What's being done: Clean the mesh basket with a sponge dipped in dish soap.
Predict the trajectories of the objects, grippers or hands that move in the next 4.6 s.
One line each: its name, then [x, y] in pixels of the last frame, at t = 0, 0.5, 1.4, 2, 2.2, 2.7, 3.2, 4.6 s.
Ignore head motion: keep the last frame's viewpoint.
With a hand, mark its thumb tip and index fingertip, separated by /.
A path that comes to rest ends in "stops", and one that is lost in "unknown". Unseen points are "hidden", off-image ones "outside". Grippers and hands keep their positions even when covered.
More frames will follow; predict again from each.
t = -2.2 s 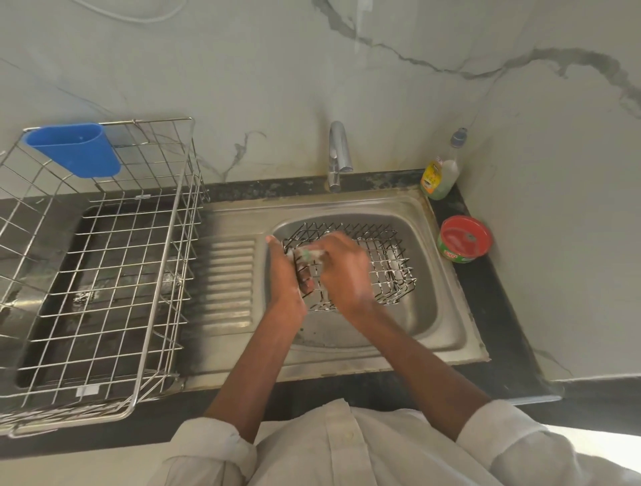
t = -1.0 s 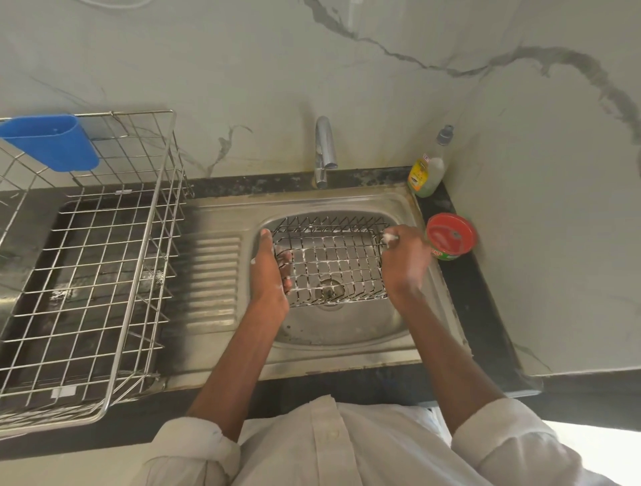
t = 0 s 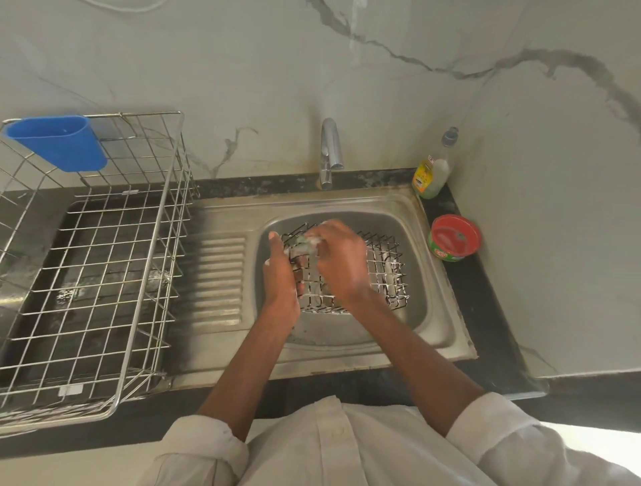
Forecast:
small green soapy sponge: [306, 246] [368, 241] [331, 237] [392, 243] [329, 235] [398, 243] [325, 227] [389, 255]
left hand: [277, 231]/[306, 252] [286, 232]/[304, 256] [292, 234]/[312, 262] [286, 237]/[306, 261] [289, 235]/[306, 263] [303, 237]/[312, 264] [301, 236]/[300, 274] [283, 245]/[293, 265]
right hand: [329, 247]/[310, 238] [373, 252]/[359, 236] [345, 246]/[329, 233] [400, 256]/[393, 241] [342, 249]/[329, 236] [403, 258]/[398, 241] [336, 233]/[324, 222] [397, 266]/[387, 252]

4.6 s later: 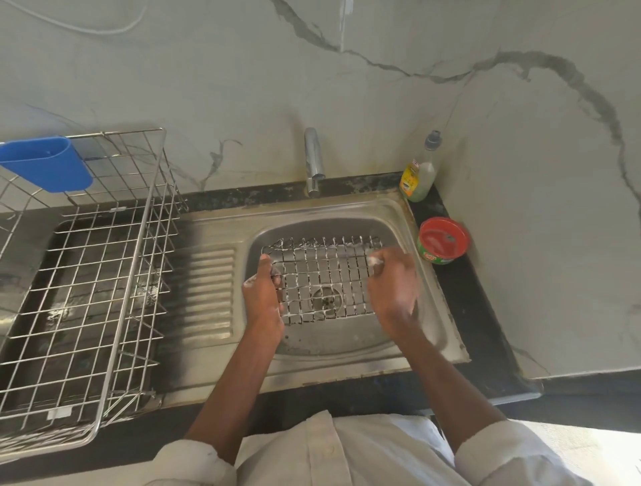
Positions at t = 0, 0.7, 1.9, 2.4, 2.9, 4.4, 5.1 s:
black wire mesh basket: [327, 279] [325, 280] [322, 277] [322, 273] [332, 267] [342, 256] [349, 249]
small green soapy sponge: [375, 262] [324, 260] [343, 270] [283, 290] [275, 317] [279, 282] [274, 269]
left hand: [268, 256]/[278, 276] [279, 249]/[294, 274] [281, 271]/[279, 290] [246, 279]/[270, 278] [252, 257]/[268, 259] [264, 252]/[269, 240] [258, 250]/[277, 246]
right hand: [383, 273]/[373, 259] [327, 264]/[318, 256] [342, 278]/[338, 271] [288, 289]/[283, 280] [278, 313]/[271, 305] [281, 289]/[280, 279] [278, 275]/[275, 266]

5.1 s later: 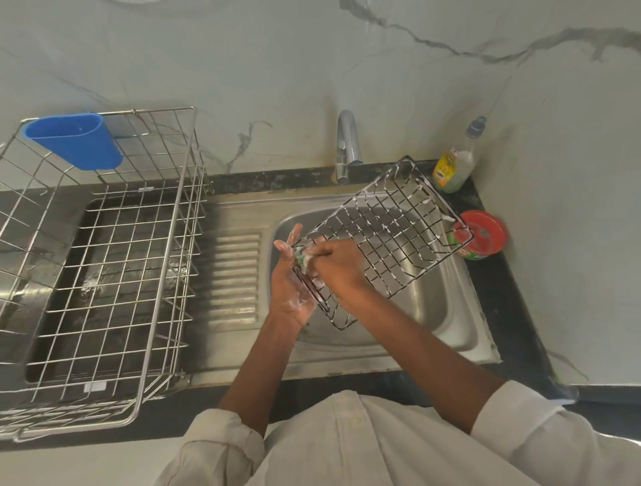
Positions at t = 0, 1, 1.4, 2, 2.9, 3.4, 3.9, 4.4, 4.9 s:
black wire mesh basket: [383, 241] [389, 247] [386, 254] [385, 263] [379, 261] [379, 263] [381, 261] [379, 264] [365, 256]
small green soapy sponge: [304, 259] [313, 256] [331, 243] [349, 244] [374, 221] [386, 228] [398, 218] [358, 241] [406, 221]
left hand: [291, 238]/[306, 235] [304, 239]/[308, 232] [317, 237]/[315, 237] [320, 241]/[320, 243] [313, 237]/[315, 240] [308, 243]/[318, 249] [312, 238]/[318, 245] [322, 223]/[317, 229] [313, 186]/[314, 203]
right hand: [308, 265]/[306, 255] [315, 258]/[314, 253] [330, 250]/[335, 241] [352, 245]/[353, 240] [377, 223]/[375, 220] [396, 222]/[387, 228] [407, 227]/[404, 216] [374, 237]/[371, 233] [414, 222]/[413, 228]

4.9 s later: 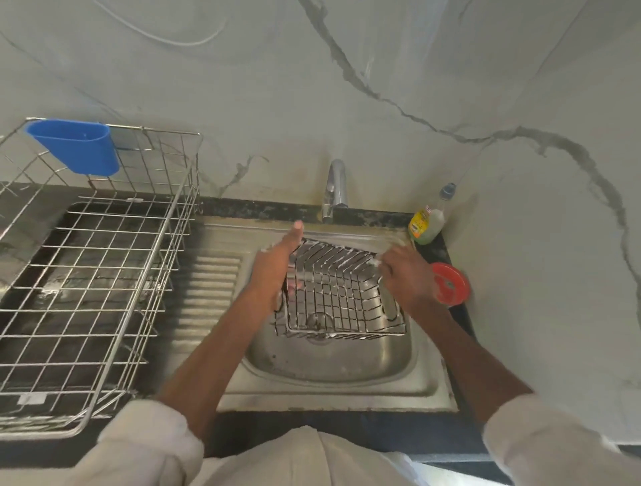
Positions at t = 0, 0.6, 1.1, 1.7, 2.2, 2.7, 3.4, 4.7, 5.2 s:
black wire mesh basket: [340, 290] [322, 291] [321, 294] [324, 295] [326, 294] [332, 300] [324, 307] [326, 304] [328, 311]
small green soapy sponge: [381, 263] [374, 308] [380, 301] [377, 290] [365, 318] [344, 325] [347, 334] [371, 285] [352, 311]
left hand: [302, 219]/[299, 235] [324, 227]/[300, 231] [324, 231]/[301, 239] [329, 231]/[307, 240] [317, 239]/[303, 244] [331, 246]/[316, 249] [338, 255]/[324, 254] [333, 244]/[317, 253] [324, 252]/[311, 263]
right hand: [388, 265]/[387, 270] [377, 309]/[374, 306] [383, 309]/[378, 294] [393, 299]/[380, 288] [382, 334]/[366, 326] [362, 327]/[346, 323] [362, 333]/[352, 333] [379, 302]/[371, 298] [363, 313]/[351, 310]

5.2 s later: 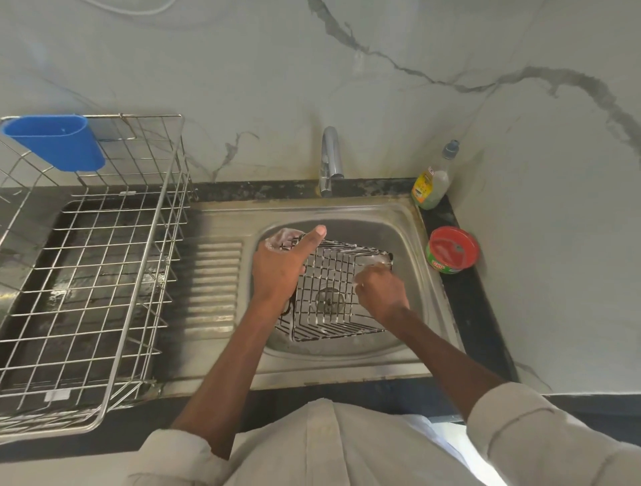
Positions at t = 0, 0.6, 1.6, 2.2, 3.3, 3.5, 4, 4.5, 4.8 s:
black wire mesh basket: [333, 288] [340, 297] [347, 278] [336, 259] [336, 267] [338, 264] [340, 271] [321, 269] [318, 264]
small green soapy sponge: [359, 285] [365, 324] [349, 291] [364, 308] [330, 304] [318, 294] [303, 292] [287, 315] [271, 303]
left hand: [322, 228]/[310, 241] [324, 239]/[317, 243] [320, 243]/[312, 236] [309, 230]/[301, 225] [300, 232]/[294, 229] [300, 231]/[294, 227] [296, 232]/[294, 228] [269, 236]/[271, 230] [265, 230]/[268, 226]
right hand: [370, 286]/[358, 284] [376, 317]/[363, 316] [362, 291]/[349, 288] [379, 305]/[361, 304] [337, 294]/[322, 289] [330, 299]/[315, 296] [318, 297]/[300, 292] [298, 315]/[278, 314] [284, 304]/[267, 302]

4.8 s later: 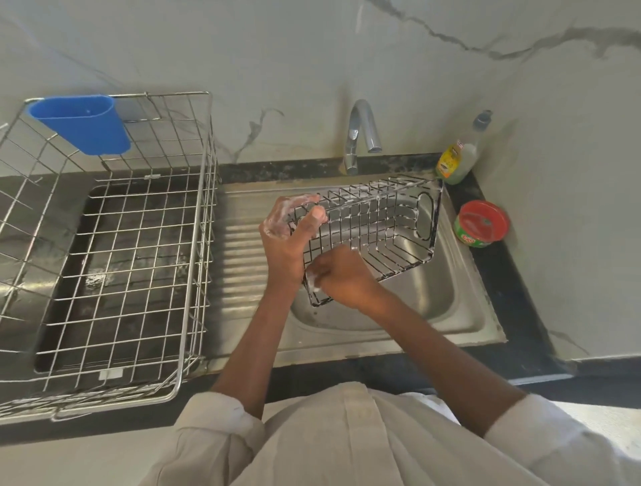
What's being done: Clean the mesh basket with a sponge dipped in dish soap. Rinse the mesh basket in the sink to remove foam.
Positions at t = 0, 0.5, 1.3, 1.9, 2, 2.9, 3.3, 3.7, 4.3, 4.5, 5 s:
black wire mesh basket: [367, 238] [381, 229] [393, 247] [373, 238] [373, 234] [378, 234] [392, 236] [396, 242] [390, 242] [392, 235] [391, 225]
small green soapy sponge: [312, 280] [359, 263] [477, 216] [481, 220] stops
left hand: [314, 205]/[312, 201] [322, 204]/[318, 208] [369, 210]/[350, 221] [404, 210]/[375, 181] [408, 208]/[384, 184] [345, 173]/[354, 186] [356, 185]/[353, 189] [357, 186]/[360, 198] [369, 192]/[362, 196] [352, 192]/[351, 196] [356, 199]/[347, 196]
right hand: [327, 279]/[310, 278] [374, 264]/[359, 252] [485, 215]/[487, 211] [382, 226]/[373, 195] [385, 217]/[372, 202] [409, 229]/[402, 206] [425, 236]/[429, 212] [431, 244]/[431, 221] [424, 245]/[422, 220] [425, 238]/[424, 216] [422, 224]/[417, 209]

